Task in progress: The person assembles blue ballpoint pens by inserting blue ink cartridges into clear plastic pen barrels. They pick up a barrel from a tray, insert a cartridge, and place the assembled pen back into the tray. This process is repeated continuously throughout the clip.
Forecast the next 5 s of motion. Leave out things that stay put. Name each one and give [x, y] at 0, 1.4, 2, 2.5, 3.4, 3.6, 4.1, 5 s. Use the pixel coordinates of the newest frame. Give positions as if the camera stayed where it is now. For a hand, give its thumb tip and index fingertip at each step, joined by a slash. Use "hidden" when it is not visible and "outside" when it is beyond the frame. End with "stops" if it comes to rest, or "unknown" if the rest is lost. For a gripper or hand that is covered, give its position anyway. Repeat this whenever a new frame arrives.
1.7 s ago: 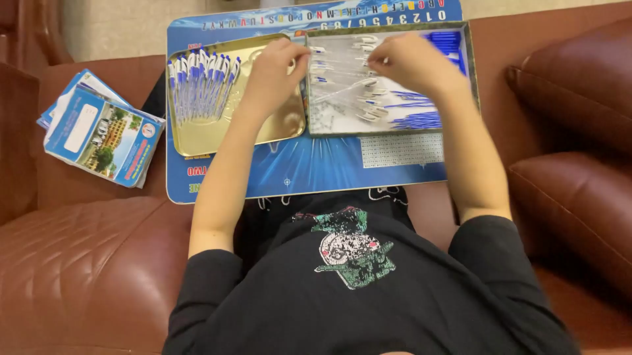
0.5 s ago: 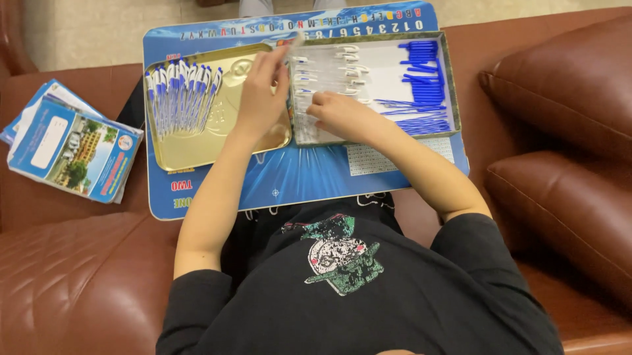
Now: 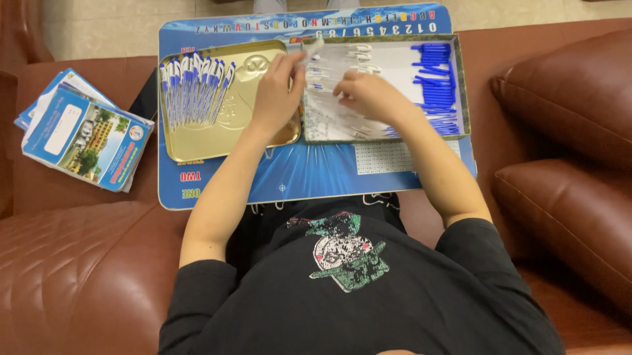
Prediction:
clear pen barrel with white clip: [307, 53] [311, 72] [314, 83] [315, 84] [317, 89] [317, 90] [310, 85] [309, 85]
left hand: [302, 69]/[306, 55] [315, 79]/[318, 67] [324, 84]/[326, 73] [325, 88]/[326, 75] [328, 90]/[328, 81] [330, 90]/[329, 84] [324, 83]/[325, 81] [321, 82]/[322, 79]
right hand: [341, 102]/[335, 98] [340, 101]/[330, 90] [330, 75]/[329, 71] [327, 80]/[329, 75] [325, 84]/[333, 90] [323, 82]/[335, 94] [426, 73]/[430, 79] [413, 131]/[416, 138]

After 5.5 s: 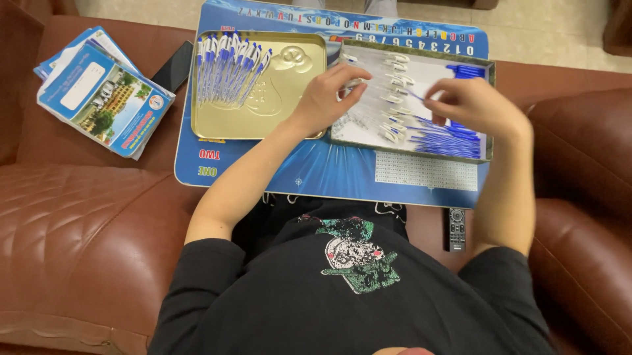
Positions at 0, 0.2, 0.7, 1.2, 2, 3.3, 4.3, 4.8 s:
clear pen barrel with white clip: [348, 87] [353, 93] [350, 91] [349, 90] [347, 84] [327, 92] [328, 74] [333, 77]
thin blue ink cartridge: [427, 102] [390, 93] [396, 75] [398, 71] [366, 77] hidden hidden hidden
left hand: [364, 87]/[369, 81] [367, 93]/[373, 87] [364, 93]/[364, 92] [363, 89]/[364, 87] [364, 84]/[368, 76] [362, 96]/[367, 91] [348, 66]/[358, 53] [353, 70]/[363, 62]
right hand: [425, 104]/[423, 105] [383, 96]/[379, 90] [402, 68]/[394, 74] [405, 64]/[396, 63] [406, 72]/[404, 66] [411, 91]/[411, 84] [461, 94]/[455, 99] [462, 94]/[461, 90]

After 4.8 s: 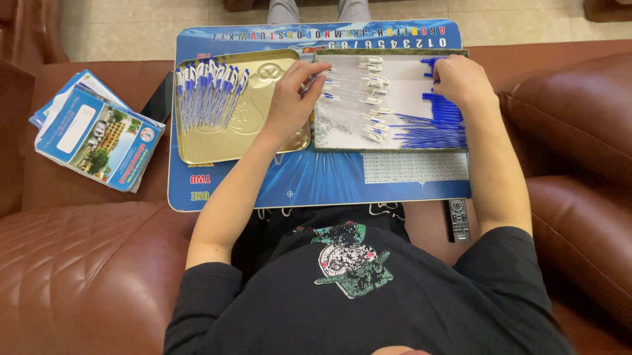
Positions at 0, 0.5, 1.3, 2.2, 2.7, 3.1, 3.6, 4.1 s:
clear pen barrel with white clip: [304, 87] [312, 92] [316, 96] [318, 96] [321, 90] [325, 89] [237, 75] [243, 77]
blue plastic pen plunger: [434, 67] [372, 77] [348, 82] [341, 87] [342, 83] hidden hidden hidden
left hand: [322, 77]/[331, 68] [325, 86]/[336, 77] [334, 91]/[337, 88] [338, 96]/[339, 88] [332, 92]/[330, 81] [338, 93]/[329, 81] [248, 70]/[232, 68] [244, 73]/[236, 77]
right hand: [439, 84]/[438, 80] [377, 66]/[379, 59] [350, 83]/[348, 77] [344, 89]/[346, 85] [347, 88]/[348, 82] [351, 78]/[345, 81] [385, 52]/[377, 53] [374, 83]/[376, 79]

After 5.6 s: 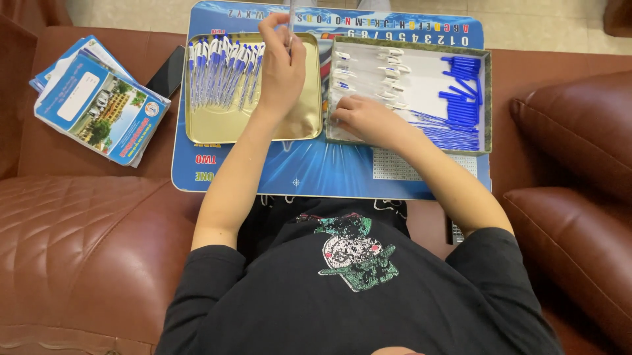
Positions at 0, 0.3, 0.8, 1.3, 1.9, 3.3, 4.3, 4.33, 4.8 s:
clear pen barrel with white clip: [291, 22] [303, 24] [305, 27] [310, 49] [346, 84] [343, 78] [348, 87] stops
thin blue ink cartridge: hidden hidden hidden hidden hidden [427, 122] [386, 93] [387, 92] [388, 71]
left hand: [293, 36]/[289, 24] [302, 37]/[302, 30] [305, 31]/[297, 27] [324, 44]/[316, 42] [360, 90]/[340, 89] [356, 80]/[349, 81] [362, 90]/[358, 89] [361, 88]/[355, 89] [358, 89]/[347, 92]
right hand: [337, 124]/[334, 119] [337, 125]/[345, 123] [362, 94]/[359, 92] [352, 95]/[342, 91] [365, 73]/[365, 69] [433, 127]/[437, 133] [371, 93]/[367, 92] [373, 91]/[369, 91] [390, 65]/[382, 71]

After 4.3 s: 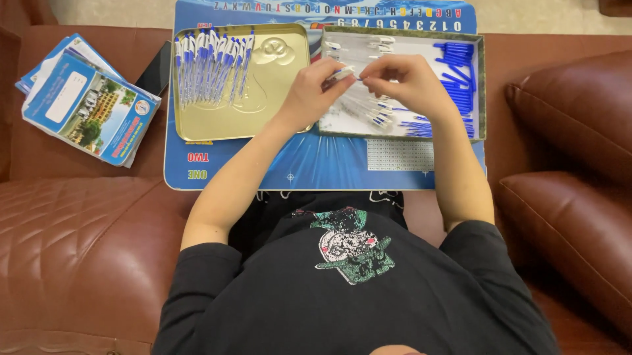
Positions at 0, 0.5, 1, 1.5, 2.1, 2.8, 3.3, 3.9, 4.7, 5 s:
clear pen barrel with white clip: [340, 77] [335, 76] [339, 73] [334, 75] [336, 79] [328, 74] [326, 73] [331, 81] [327, 73] [325, 72]
thin blue ink cartridge: [380, 81] [380, 59] [388, 51] [388, 50] [369, 66] hidden hidden hidden hidden hidden
blue plastic pen plunger: hidden hidden hidden hidden hidden [442, 45] [404, 41] [363, 60] [359, 58] [352, 61]
left hand: [353, 78]/[347, 79] [351, 79]/[339, 83] [351, 74]/[358, 65] [347, 74]/[355, 67] [352, 79]/[356, 76] [346, 71]/[353, 66] [345, 67]/[352, 63] [351, 77]/[354, 76] [345, 70]/[346, 69] [343, 68]/[344, 62]
right hand: [366, 81]/[361, 80] [381, 53]/[374, 59] [397, 43]/[388, 46] [399, 41]/[390, 45] [364, 72]/[355, 69] [447, 56]/[443, 60] [414, 28]/[406, 22] [377, 47]/[370, 40] [362, 52]/[369, 46] [353, 63]/[359, 59]

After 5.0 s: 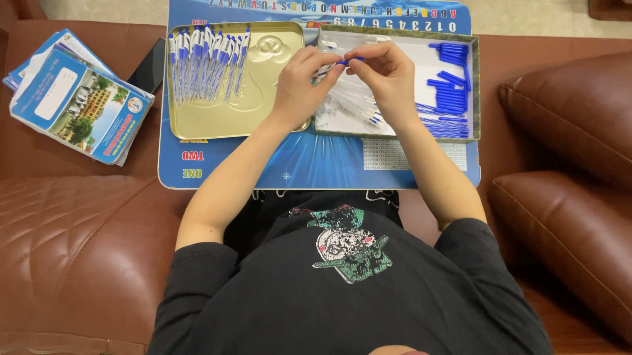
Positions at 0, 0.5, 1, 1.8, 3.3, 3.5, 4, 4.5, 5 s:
clear pen barrel with white clip: [322, 71] [316, 73] [319, 74] [318, 68] [330, 77] [328, 79] [227, 28] [179, 45] [196, 40]
left hand: [340, 67]/[341, 61] [339, 68]/[344, 55] [340, 69]/[343, 56] [335, 70]/[334, 62] [347, 79]/[354, 69] [349, 79]/[358, 63] [231, 21]/[232, 26] [175, 40]/[170, 58] [199, 17]/[197, 9]
right hand: [350, 62]/[356, 58] [350, 61]/[355, 57] [345, 65]/[349, 61] [347, 65]/[340, 54] [343, 74]/[355, 25] [364, 61]/[373, 15] [373, 48]/[381, 17] [380, 42]/[385, 17] [340, 98]/[344, 92]

